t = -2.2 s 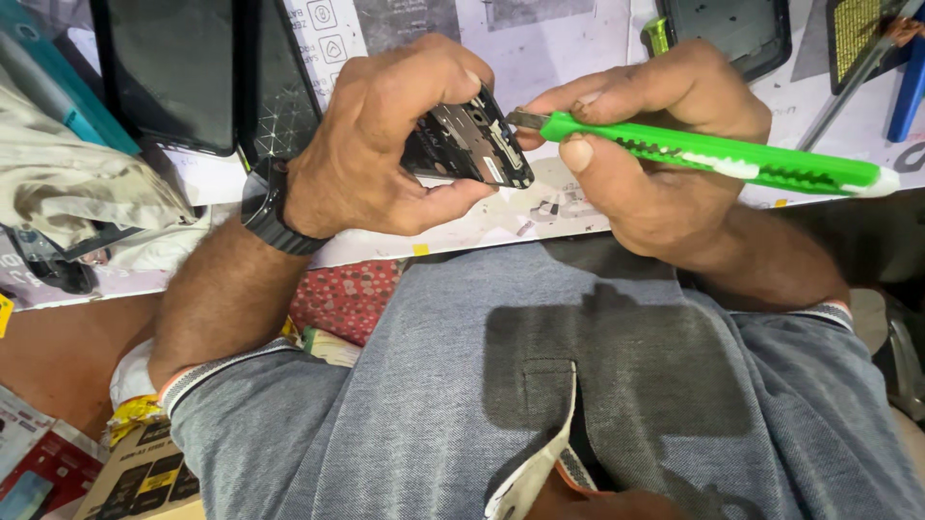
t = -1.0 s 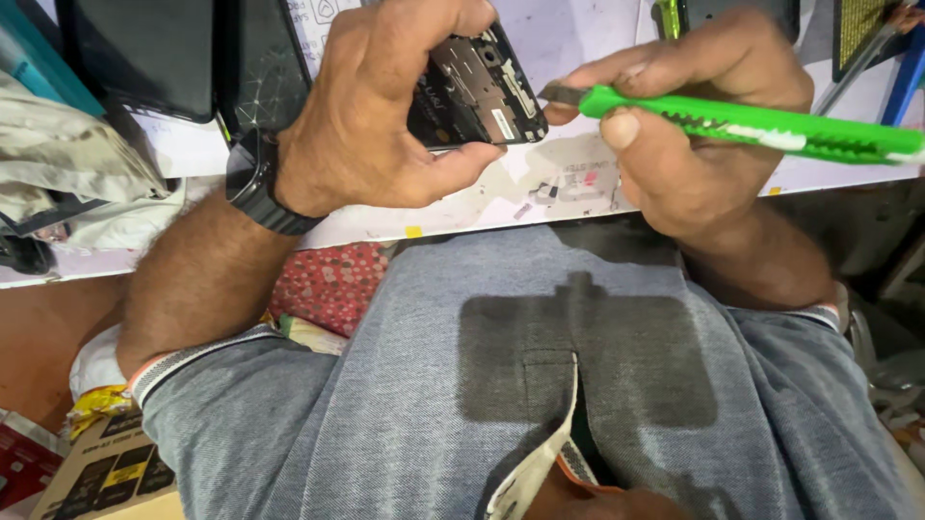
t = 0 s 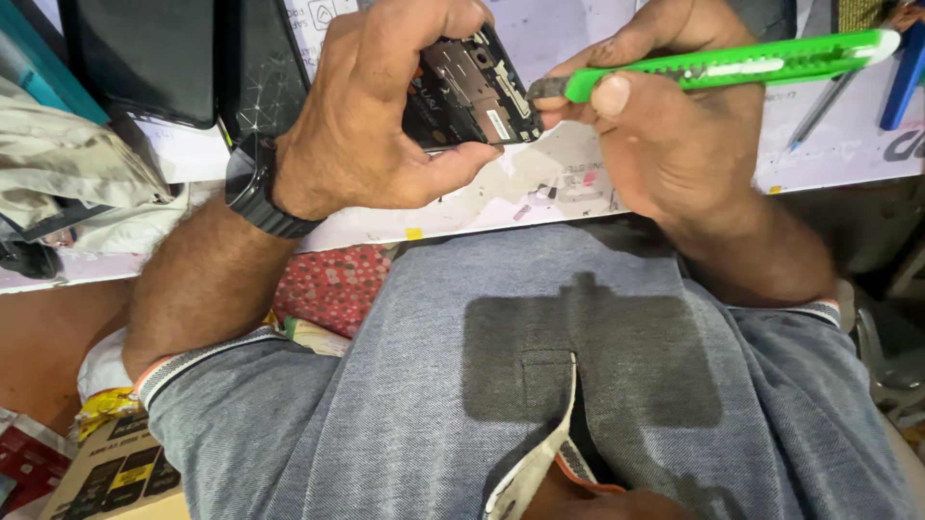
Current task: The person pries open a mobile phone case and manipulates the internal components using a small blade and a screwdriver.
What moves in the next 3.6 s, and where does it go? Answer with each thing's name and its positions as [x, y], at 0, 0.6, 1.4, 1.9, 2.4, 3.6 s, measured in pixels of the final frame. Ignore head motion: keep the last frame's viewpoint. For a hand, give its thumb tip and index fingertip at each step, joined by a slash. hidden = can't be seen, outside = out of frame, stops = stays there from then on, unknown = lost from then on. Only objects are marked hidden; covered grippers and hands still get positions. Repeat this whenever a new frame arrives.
green utility knife: [715, 68] [725, 134] [738, 93] [733, 71] [720, 163] [736, 128]
right hand: [610, 88]/[624, 53] [602, 114]/[633, 93] [610, 98]/[632, 86] [612, 87]/[628, 55] [584, 123]/[622, 101] [591, 104]/[628, 71]

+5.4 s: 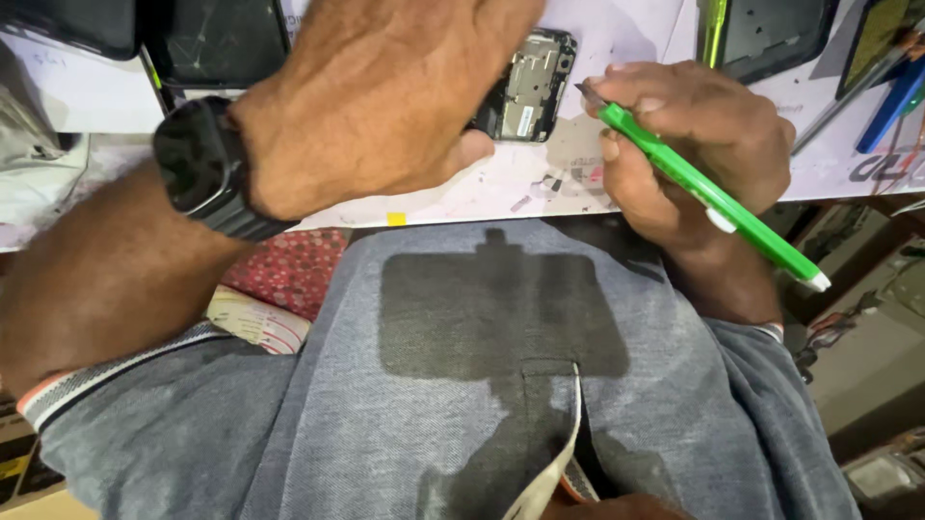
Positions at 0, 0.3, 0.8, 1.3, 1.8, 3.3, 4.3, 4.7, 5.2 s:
opened black mobile phone: hidden hidden [515, 83] [521, 83] [520, 82] [526, 115] [508, 73] [500, 55] [500, 56]
green utility knife: [697, 185] [678, 174] [754, 83] [754, 24] [768, 42] [642, 58] [735, 145] [615, 195] [682, 172]
right hand: [610, 128]/[654, 105] [582, 131]/[626, 104] [636, 68]/[653, 44] [639, 56]/[650, 36] [650, 53]/[665, 35] [633, 86]/[622, 82] [629, 129]/[646, 110] [564, 167]/[572, 155] [605, 146]/[628, 127]

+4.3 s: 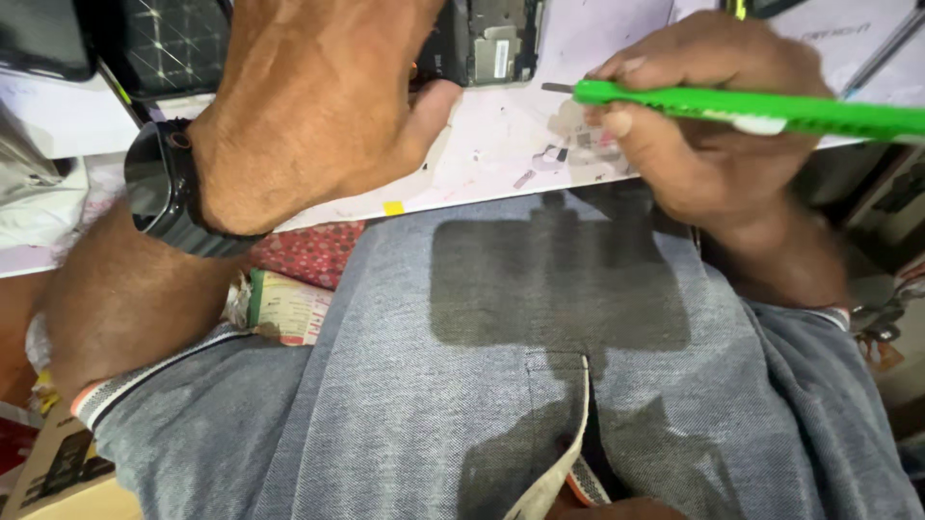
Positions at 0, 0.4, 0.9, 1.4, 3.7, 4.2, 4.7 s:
opened black mobile phone: [476, 49] [468, 30] [469, 31] [471, 14] hidden [463, 15] [455, 30]
green utility knife: [744, 108] [606, 175] [685, 144] [605, 164] [562, 149] [607, 189] [835, 77]
right hand: [621, 99]/[637, 75] [551, 146]/[555, 134] [598, 118]/[620, 97] [546, 131]/[552, 113] [536, 134]/[548, 125] [539, 137]/[549, 128] [758, 59]/[791, 24]

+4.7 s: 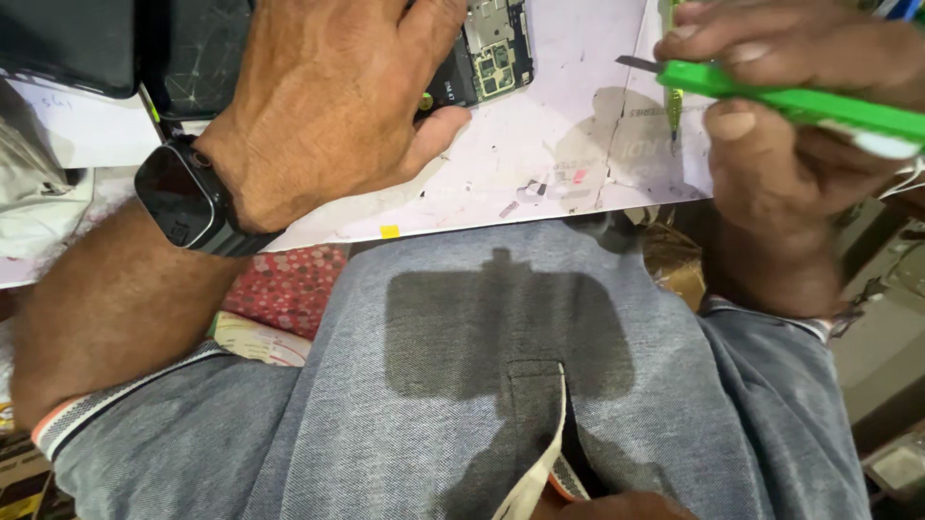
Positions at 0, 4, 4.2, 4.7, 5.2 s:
green utility knife: [795, 101] [600, 163] [598, 165] [560, 158] [561, 160]
left hand: [451, 115]/outside [457, 134]/[428, 3] stops
right hand: [733, 86]/[758, 59] [563, 171]/[567, 150] [565, 167]/[594, 131] [541, 152]/[532, 138] [533, 151]/[527, 133]

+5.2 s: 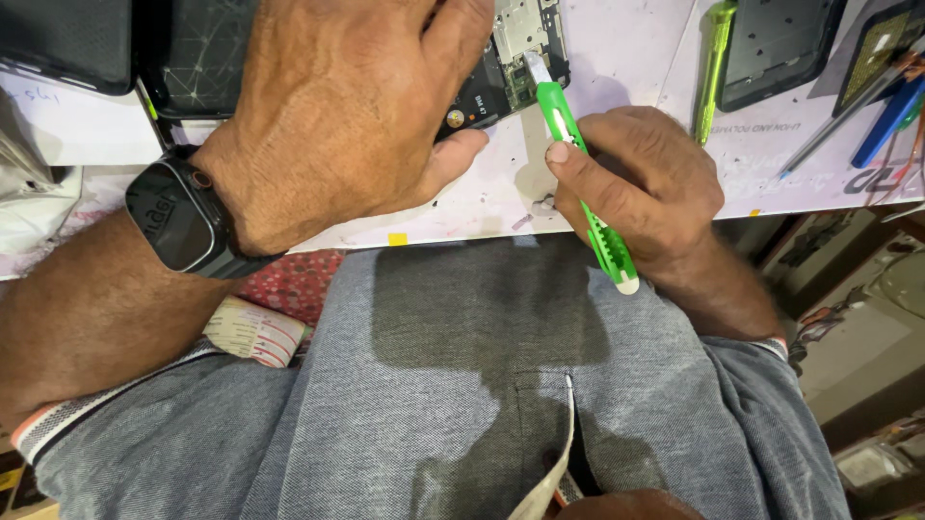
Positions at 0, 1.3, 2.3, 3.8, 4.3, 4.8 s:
green utility knife: [581, 173] [571, 176] [607, 185] [557, 188] [590, 200] [719, 147]
left hand: [476, 138]/[464, 3] [472, 148]/outside [471, 148]/outside [472, 149]/[474, 8] unknown
right hand: [550, 161]/[553, 145] [547, 164]/[562, 143] [565, 177]/[588, 153] [534, 198]/[528, 185] [550, 180]/[568, 162] [677, 139]/[715, 113]

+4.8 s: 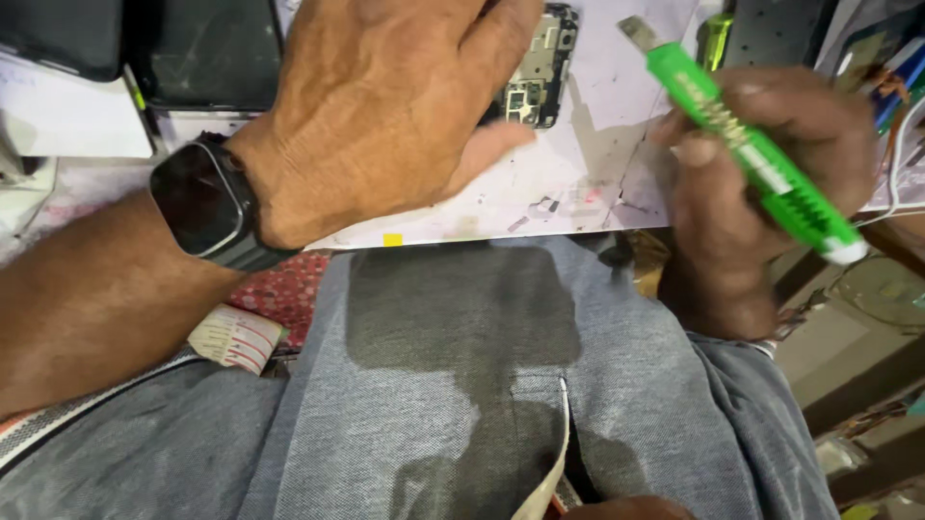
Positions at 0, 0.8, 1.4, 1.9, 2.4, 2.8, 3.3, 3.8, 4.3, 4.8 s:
opened black mobile phone: hidden [521, 57] [517, 73] [511, 76] [520, 87] [529, 97] [524, 97] [527, 76] stops
green utility knife: [740, 139] [633, 185] [675, 172] [689, 170] [701, 193] [712, 188] [700, 186] [634, 191] [626, 184] [683, 165]
right hand: [697, 130]/[738, 105] [599, 160]/[637, 147] [633, 156]/[680, 131] [653, 158]/[696, 134] [661, 189]/[693, 150] [690, 206]/[691, 139] [680, 193]/[681, 138] [602, 166]/[630, 148] [598, 163]/[622, 142] [646, 149]/[685, 115]

